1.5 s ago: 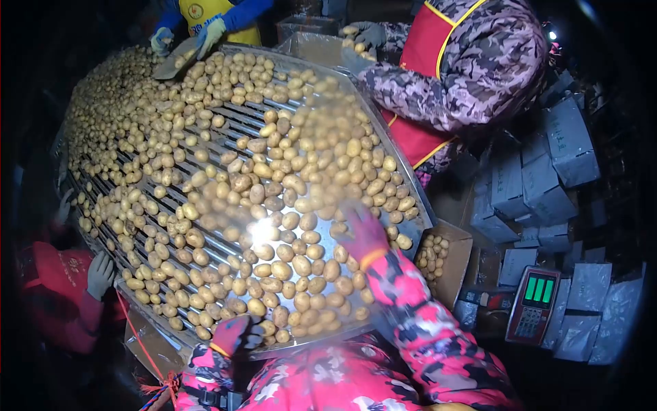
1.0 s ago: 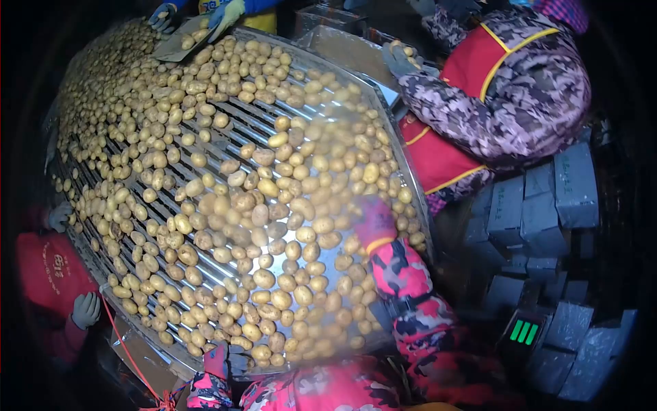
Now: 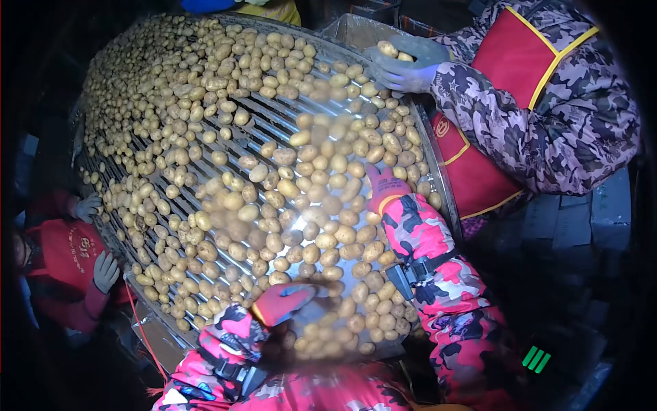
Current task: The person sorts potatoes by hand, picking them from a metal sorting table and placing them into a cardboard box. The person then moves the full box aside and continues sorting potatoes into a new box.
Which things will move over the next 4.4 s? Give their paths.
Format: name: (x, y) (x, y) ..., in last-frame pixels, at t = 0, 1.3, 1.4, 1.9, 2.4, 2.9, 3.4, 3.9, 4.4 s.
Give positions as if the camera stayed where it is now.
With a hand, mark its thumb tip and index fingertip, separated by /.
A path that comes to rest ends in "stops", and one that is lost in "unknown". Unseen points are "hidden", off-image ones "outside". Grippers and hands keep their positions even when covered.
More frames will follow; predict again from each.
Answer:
handful of yellow potatoes: hidden (288, 291) (287, 295) (277, 298) (256, 307) (366, 364) hidden hidden hidden
round brownish potato: hidden hidden hidden hidden hidden hidden (292, 378) (254, 389) (243, 399)
left hand: (306, 293)/(318, 293) (263, 262)/(303, 264) (265, 270)/(303, 269) (253, 268)/(286, 267) (230, 285)/(261, 288) (368, 347)/(390, 350) (295, 369)/(313, 367) (241, 379)/(260, 373) (222, 387)/(243, 384)
right hand: (369, 197)/(370, 172) (336, 174)/(336, 154) (353, 159)/(349, 140) (351, 175)/(353, 158) (329, 123)/(335, 104) (510, 307)/(508, 286) (364, 331)/(375, 312) (350, 347)/(349, 333) (254, 388)/(247, 369)

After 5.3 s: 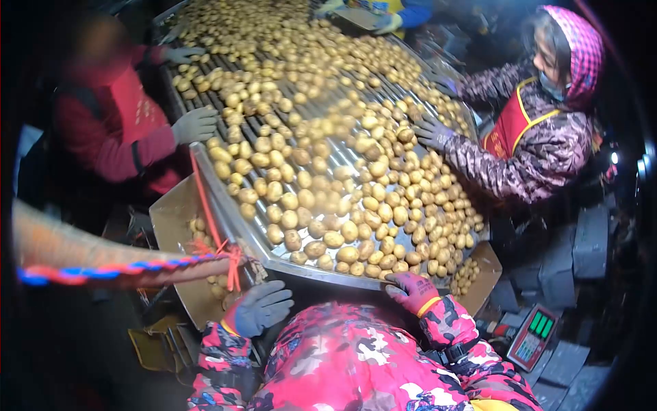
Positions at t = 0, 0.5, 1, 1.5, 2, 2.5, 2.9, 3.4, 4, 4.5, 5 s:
oval yellow potato: hidden hidden hidden (398, 213) (433, 291) hidden hidden hidden hidden hidden hidden
oval yellow potato: hidden hidden hidden hidden hidden hidden hidden hidden (431, 251) (383, 259) (246, 328)
left hand: (258, 289)/(279, 286) (315, 211)/(308, 184) (300, 233)/(290, 208) (314, 208)/(288, 183) (432, 283)/(447, 255) (324, 237)/(324, 211) (322, 232)/(322, 208) (322, 232)/(323, 211) (401, 231)/(410, 240) (391, 270)/(391, 247) (232, 327)/(240, 306)
right hand: (391, 294)/(390, 277) (418, 280)/(417, 266) (346, 219)/(342, 204) (394, 220)/(390, 212) (437, 272)/(427, 275) (446, 246)/(457, 231) (407, 270)/(403, 255) (400, 222)/(409, 205) (431, 259)/(424, 237) (450, 263)/(430, 262) (366, 254)/(353, 259)

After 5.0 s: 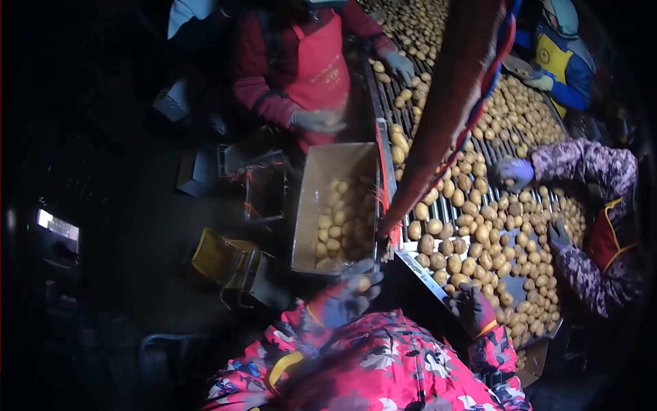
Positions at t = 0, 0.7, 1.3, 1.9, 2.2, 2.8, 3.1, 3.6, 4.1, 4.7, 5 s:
oval yellow potato: hidden hidden hidden hidden hidden (499, 346) (499, 346) (500, 347) (485, 327) (361, 301) (272, 205)
left hand: (352, 275)/(368, 264) (326, 276)/(335, 269) (347, 325)/(359, 317) (484, 341)/(501, 329) (507, 284)/(520, 271) (459, 268)/(470, 248) (457, 268)/(469, 248) (456, 268)/(467, 249) (503, 309)/(500, 312) (359, 293)/(371, 282) (249, 205)/(269, 198)
right hand: (476, 286)/(461, 285) (459, 309)/(454, 304) (478, 306)/(469, 305) (505, 370)/(505, 360) (513, 344)/(526, 335) (519, 322)/(526, 308) (536, 365)/(540, 365) (506, 350)/(513, 345) (511, 328)/(506, 324) (481, 311)/(479, 303) (456, 307)/(453, 297)

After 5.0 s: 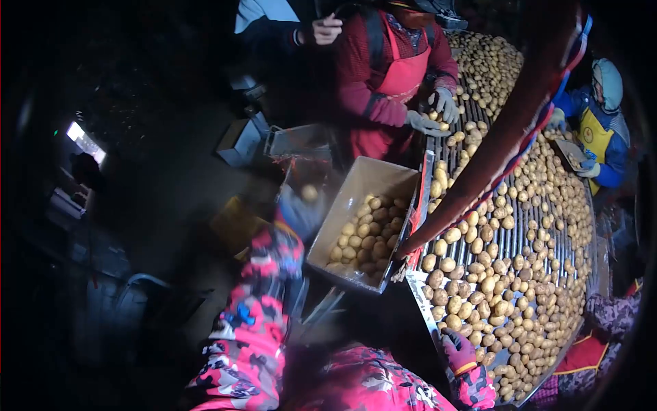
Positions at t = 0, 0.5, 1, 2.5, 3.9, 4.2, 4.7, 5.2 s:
long yellow potato: hidden hidden hidden (434, 281) (437, 299) (424, 314) (342, 345) (337, 342)
round yellow potato: hidden hidden hidden hidden (451, 291) (440, 307) (362, 332) (356, 330)
left hand: (289, 185)/(309, 185) (415, 303)/(421, 298) (452, 321)/(464, 312) (444, 269)/(445, 267) (448, 285)/(451, 287) (433, 295)/(442, 294) (360, 328)/(376, 315) (357, 326)/(375, 315)
right hand: (444, 343)/(444, 333) (482, 364)/(492, 361) (514, 302)/(528, 292) (477, 192)/(479, 176) (500, 208)/(502, 191) (466, 250)/(468, 228) (486, 246)/(490, 229) (494, 252)/(499, 236)

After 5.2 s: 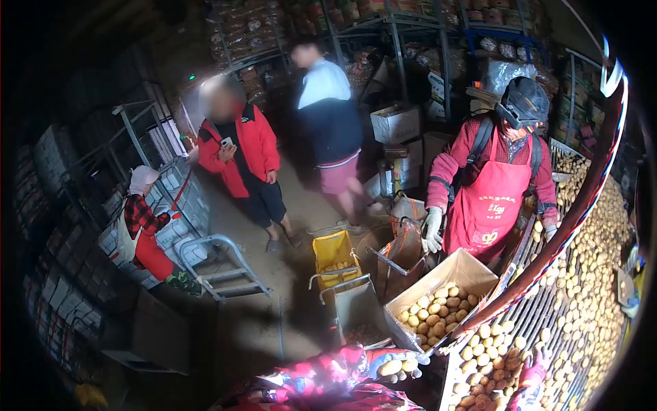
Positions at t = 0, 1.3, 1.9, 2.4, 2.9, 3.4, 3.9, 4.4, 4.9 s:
long yellow potato: (390, 368) (437, 358) outside outside outside hidden hidden hidden hidden
round yellow potato: (410, 365) (455, 356) hidden hidden hidden hidden hidden hidden hidden
left hand: (415, 360)/(427, 361) (460, 336)/(465, 358) outside outside outside (545, 383)/(559, 374) (543, 360)/(557, 349) (486, 377)/(502, 368) (483, 380)/(502, 368)
right hand: (526, 362)/(536, 350) outside outside outside outside outside unknown

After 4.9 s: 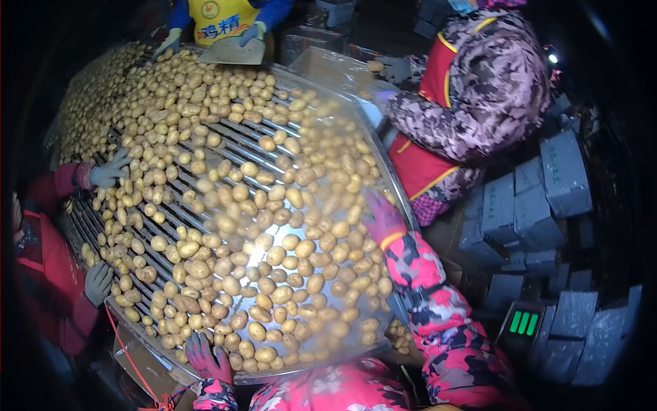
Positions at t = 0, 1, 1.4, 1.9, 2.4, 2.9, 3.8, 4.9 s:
left hand: (220, 353)/(201, 335) (218, 350)/(199, 331) (217, 352)/(199, 334) (221, 353)/(203, 337) (219, 353)/(202, 335) (223, 352)/(200, 335) (242, 286)/(241, 269) (195, 348)/(175, 330)
right hand: (359, 220)/(366, 188) (281, 145)/(273, 128) (313, 228)/(300, 230) (402, 278)/(411, 256) (334, 266)/(329, 251) (228, 244)/(221, 204) (386, 355)/(380, 341) (256, 215)/(247, 205)

